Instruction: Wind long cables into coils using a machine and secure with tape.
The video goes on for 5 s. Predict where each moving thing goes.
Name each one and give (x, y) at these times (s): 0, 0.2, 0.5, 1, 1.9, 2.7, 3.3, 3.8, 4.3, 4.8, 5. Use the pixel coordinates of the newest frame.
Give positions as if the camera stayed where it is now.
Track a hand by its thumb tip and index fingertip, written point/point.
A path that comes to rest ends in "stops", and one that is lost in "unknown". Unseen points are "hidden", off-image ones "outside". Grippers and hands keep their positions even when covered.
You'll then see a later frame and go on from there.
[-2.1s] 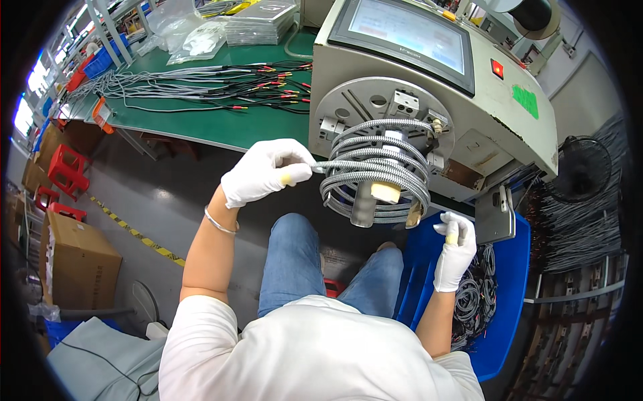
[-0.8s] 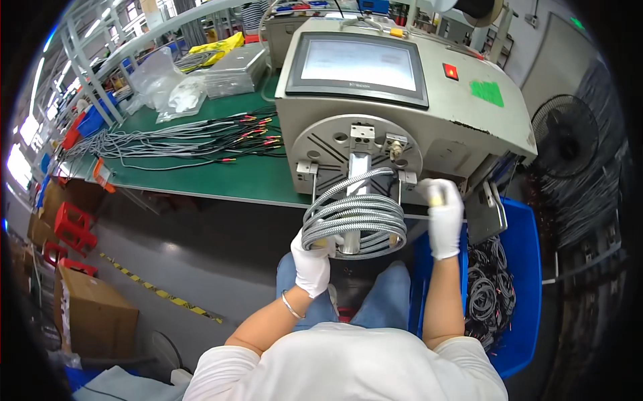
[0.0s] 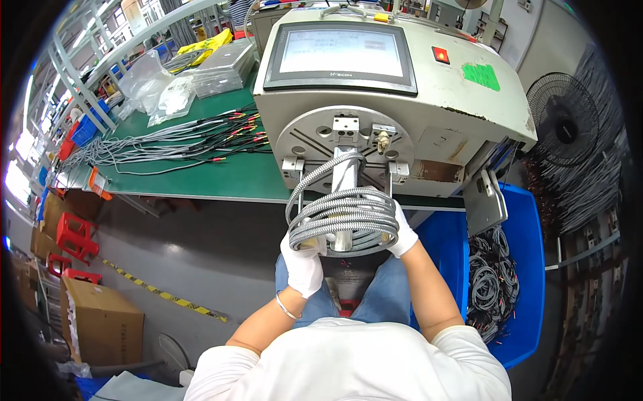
grey braided cable with red and black plugs: (343, 213) (337, 231) (332, 225) (331, 289) (368, 284) (421, 305) (511, 297) (484, 304) (501, 263) (489, 180) (493, 183)
left hand: (314, 231)/(318, 229) (312, 243)/(309, 226) (316, 241)/(313, 224) (316, 289)/(313, 291) (360, 280)/(354, 278) (416, 294)/(417, 291) (488, 267)/(492, 242) (483, 275)/(483, 260) (497, 213)/(490, 218) (477, 169)/(469, 162) (477, 168)/(469, 164)
right hand: (359, 218)/(351, 207) (388, 252)/(388, 233) (355, 238)/(368, 176) (347, 291)/(345, 273) (359, 282)/(368, 284) (423, 295)/(421, 267) (527, 236)/(518, 246) (508, 244)/(495, 251) (519, 201)/(511, 207) (470, 170)/(477, 162) (472, 170)/(479, 158)

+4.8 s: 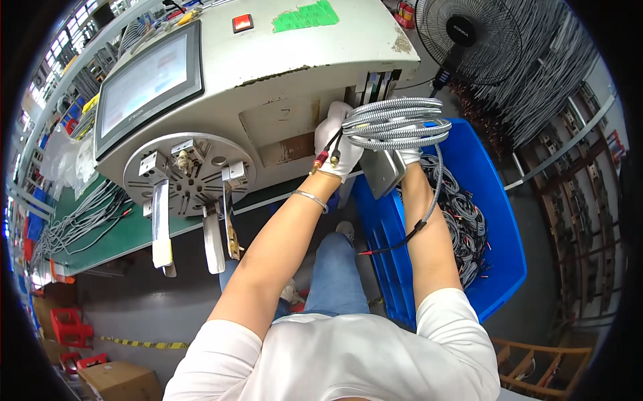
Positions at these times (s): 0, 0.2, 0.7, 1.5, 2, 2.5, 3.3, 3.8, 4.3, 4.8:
grey braided cable with red and black plugs: (396, 123) (402, 125) (390, 253) (327, 257) (320, 255) (321, 251) (390, 240) (408, 174) (394, 115) (394, 88)
left hand: (369, 118)/(356, 114) (369, 117)/(357, 115) (356, 215)/(360, 184) (317, 261)/(315, 243) (315, 272)/(309, 270) (323, 269)/(313, 264) (367, 276)/(362, 248) (393, 218)/(388, 219) (385, 135)/(387, 148) (359, 103)/(353, 108)
right hand: (374, 119)/(381, 107) (376, 118)/(382, 103) (404, 180)/(396, 156) (337, 266)/(335, 254) (331, 254)/(324, 243) (326, 242)/(316, 232) (386, 235)/(376, 230) (441, 182)/(430, 192) (438, 114)/(423, 140) (396, 94)/(393, 103)

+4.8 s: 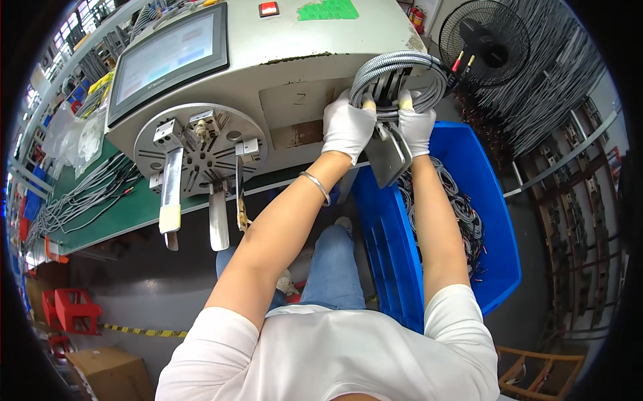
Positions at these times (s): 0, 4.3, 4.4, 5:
grey braided cable with red and black plugs: (90, 223) (90, 223) (90, 223) (76, 221)
left hand: (366, 94)/(360, 98) (122, 208)/(119, 201) (126, 198)/(124, 191) (87, 168)/(89, 166)
right hand: (401, 89)/(397, 97) (430, 182)/(427, 162) (397, 196)/(391, 177) (327, 221)/(313, 211)

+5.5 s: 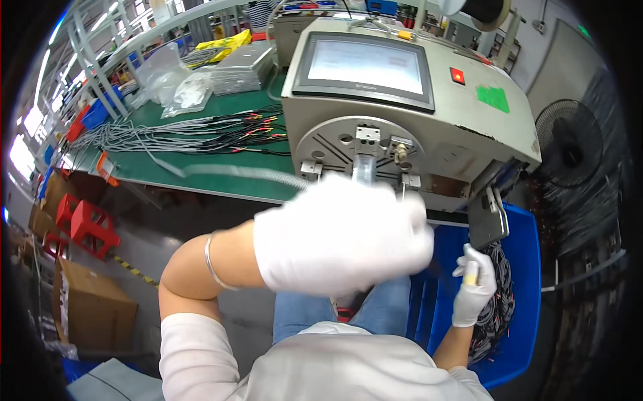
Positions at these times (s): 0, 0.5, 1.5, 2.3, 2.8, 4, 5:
grey braided cable with red and black plugs: (236, 171) (186, 208) (201, 221) (271, 193) (342, 185) (360, 202) (360, 205)
left hand: (382, 231)/(401, 215) (384, 194)/(391, 191) (334, 173)/(336, 164) (248, 205)/(247, 206) (250, 215)/(251, 214) (270, 222)/(273, 220) (356, 212)/(344, 191)
right hand: (467, 260)/(463, 249) (457, 234)/(454, 220) (404, 174)/(411, 174) (440, 192)/(436, 185) (461, 230)/(455, 228) (455, 233)/(450, 232) (443, 185)/(425, 156)

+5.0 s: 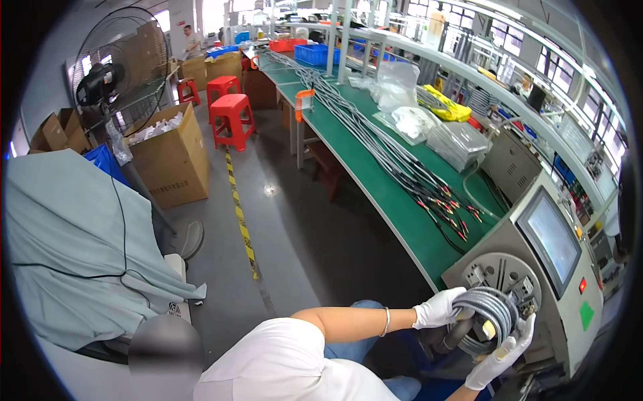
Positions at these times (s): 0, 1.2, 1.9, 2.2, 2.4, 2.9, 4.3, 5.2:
grey braided cable with red and black plugs: (486, 319) (409, 349) (443, 374) outside outside outside (523, 394) (473, 397)
left hand: (462, 321)/(467, 302) (423, 335)/(415, 330) (442, 356)/(439, 346) (460, 395)/(460, 390) outside outside/(496, 395) (534, 373)/(532, 369) (476, 396)/(479, 386)
right hand: (517, 347)/(526, 320) (411, 348)/(409, 358) (472, 369)/(455, 368) (474, 379)/(482, 363) (470, 397)/(481, 387) (520, 397)/(509, 400) (532, 377)/(534, 375) outside/(486, 398)

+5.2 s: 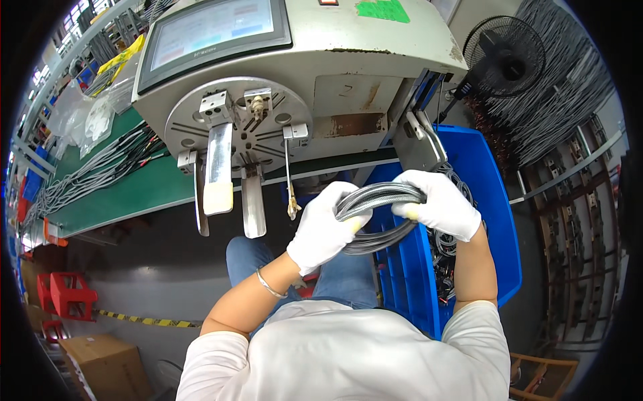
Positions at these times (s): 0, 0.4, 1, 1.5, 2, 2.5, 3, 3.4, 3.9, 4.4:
grey braided cable with red and black plugs: (377, 214) (367, 222) (370, 232) (372, 229) (370, 207) (451, 180) (458, 122) (433, 93) (431, 107) (439, 110)
left hand: (374, 214)/(366, 197) (362, 234)/(355, 231) (365, 237)/(355, 244) (364, 236)/(353, 248) (367, 217)/(361, 226) (430, 221)/(438, 186) (452, 158)/(441, 145) (418, 103)/(414, 112) (410, 109)/(403, 104) (419, 117)/(413, 114)
right hand: (397, 207)/(393, 195) (378, 202)/(379, 213) (376, 230)/(382, 222) (377, 221)/(379, 214) (377, 191)/(375, 181) (436, 167)/(432, 156) (479, 113)/(463, 113) (441, 93)/(435, 103) (427, 103)/(429, 109) (442, 110)/(440, 115)

